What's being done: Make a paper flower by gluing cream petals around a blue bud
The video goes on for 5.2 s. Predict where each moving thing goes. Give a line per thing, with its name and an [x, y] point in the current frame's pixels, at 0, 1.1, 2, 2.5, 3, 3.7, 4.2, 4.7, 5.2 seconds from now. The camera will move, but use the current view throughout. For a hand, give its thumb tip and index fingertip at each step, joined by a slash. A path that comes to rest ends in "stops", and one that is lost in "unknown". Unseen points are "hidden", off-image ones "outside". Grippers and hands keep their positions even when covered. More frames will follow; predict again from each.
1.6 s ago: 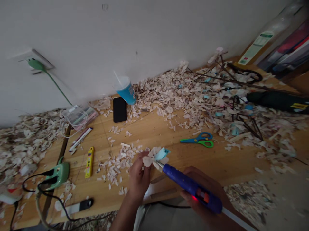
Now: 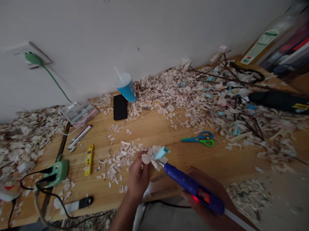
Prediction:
paper flower with blue bud and cream petals: [155, 156] [155, 155] [120, 149] [115, 153] [119, 148] [116, 153] [116, 155] [118, 153] [119, 154]
blue hot glue gun: [193, 187] [192, 186] [188, 150] [181, 148] [173, 135] [168, 138] stops
left hand: [147, 160]/[151, 158] [148, 159]/[152, 158] [118, 157]/[118, 155] [113, 161]/[113, 159] [118, 155]/[118, 153] [113, 161]/[114, 159] [112, 164]/[114, 161] [114, 162]/[116, 159] [116, 162]/[117, 160]
right hand: [183, 186]/[185, 192] [182, 186]/[185, 192] [182, 154]/[182, 152] [177, 155]/[180, 155] [169, 141]/[175, 138] [159, 175]/[157, 175] [151, 157]/[150, 156] [152, 160]/[151, 156] [151, 158]/[148, 158]

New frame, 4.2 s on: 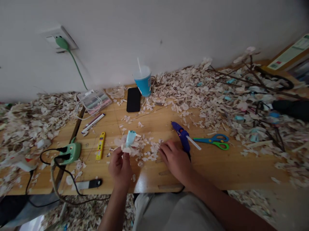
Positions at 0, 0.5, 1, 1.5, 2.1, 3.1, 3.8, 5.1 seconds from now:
paper flower with blue bud and cream petals: [129, 142] [131, 141] [133, 142] [145, 142] [147, 141] [157, 151] [164, 165] [177, 178]
cream paper petal: hidden hidden hidden [164, 154] [166, 158] [181, 164] [186, 162] [180, 165]
left hand: [126, 150]/[126, 148] [128, 148]/[129, 147] [130, 149]/[129, 147] [147, 150]/[147, 150] [150, 150]/[149, 150] [156, 155]/[155, 157] [161, 157]/[164, 158] [168, 168]/[174, 161]
right hand: [162, 150]/[160, 149] [163, 153]/[161, 150] [161, 151]/[157, 150] [164, 154]/[167, 157] [167, 158]/[169, 158] [183, 162]/[190, 163] [194, 165]/[192, 161] [188, 171]/[188, 176]

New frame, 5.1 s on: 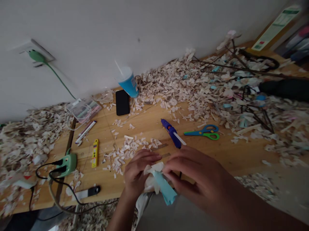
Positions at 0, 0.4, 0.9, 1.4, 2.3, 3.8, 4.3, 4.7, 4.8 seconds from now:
paper flower with blue bud and cream petals: [159, 180] [160, 180] [158, 180] [158, 178] [157, 176] [158, 175] [157, 174] [152, 165] [152, 164]
right hand: [168, 172]/[166, 177] [173, 171]/[169, 175] [173, 172]/[168, 176] [173, 175]/[166, 179] [169, 169]/[164, 172] [174, 174]/[164, 166] [174, 172]/[163, 161] [168, 168]/[159, 150] [167, 167]/[159, 150]

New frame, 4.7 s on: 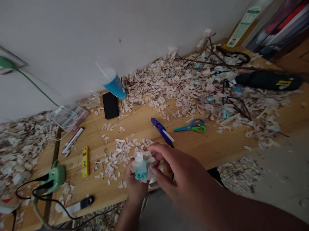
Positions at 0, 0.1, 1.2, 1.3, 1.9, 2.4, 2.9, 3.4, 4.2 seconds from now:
paper flower with blue bud and cream petals: [143, 167] [143, 166] [93, 164] [85, 165] [88, 161] [96, 158] [100, 161] [112, 155] [120, 156]
left hand: [152, 165]/[146, 166] [152, 165]/[147, 166] [114, 155]/[113, 154] [104, 156]/[102, 158] [102, 160]/[101, 161] [106, 156]/[108, 157] [111, 158]/[110, 158] [119, 156]/[121, 156] [127, 158]/[125, 156]
right hand: [157, 168]/[148, 151] [157, 167]/[147, 151] [166, 172]/[158, 160] [165, 172]/[158, 167] [150, 153]/[147, 151] [152, 158]/[148, 156] [146, 150]/[143, 149] [144, 149]/[142, 147] [143, 154]/[138, 151]

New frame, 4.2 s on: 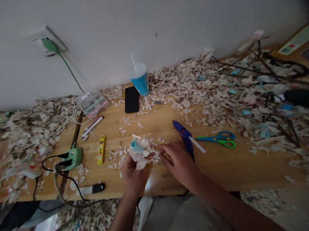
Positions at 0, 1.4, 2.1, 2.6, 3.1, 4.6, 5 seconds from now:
paper flower with blue bud and cream petals: [139, 151] [153, 157] [155, 162] [156, 165] hidden [169, 168] [173, 169]
cream paper petal: [157, 152] [175, 163] [182, 167] [185, 170] [183, 170] hidden [182, 179]
left hand: [147, 155]/[144, 153] [153, 160]/[158, 165] unknown
right hand: [162, 155]/[158, 151] [182, 171]/[178, 168] [188, 171]/[187, 172] [193, 174]/[190, 174] [192, 175]/[189, 176] unknown

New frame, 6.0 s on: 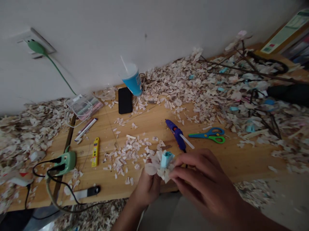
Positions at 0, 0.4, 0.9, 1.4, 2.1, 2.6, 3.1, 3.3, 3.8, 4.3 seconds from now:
paper flower with blue bud and cream petals: [163, 164] [162, 164] [160, 163] [159, 161] [157, 161] [160, 162] [169, 176] [173, 183] [171, 182] [174, 179]
left hand: [161, 171]/[168, 165] [161, 171]/[165, 167] [158, 169]/[163, 161] [155, 165]/[159, 163] [156, 167]/[156, 170] [159, 169]/[158, 172] unknown
right hand: [177, 176]/[171, 175] [177, 175]/[171, 173] [175, 181]/[172, 175] [183, 180]/[180, 180] [174, 175]/[173, 166] [175, 174]/[173, 174] [165, 190]/[169, 158] [161, 191]/[160, 166] [160, 184]/[160, 174] [161, 185]/[161, 177]

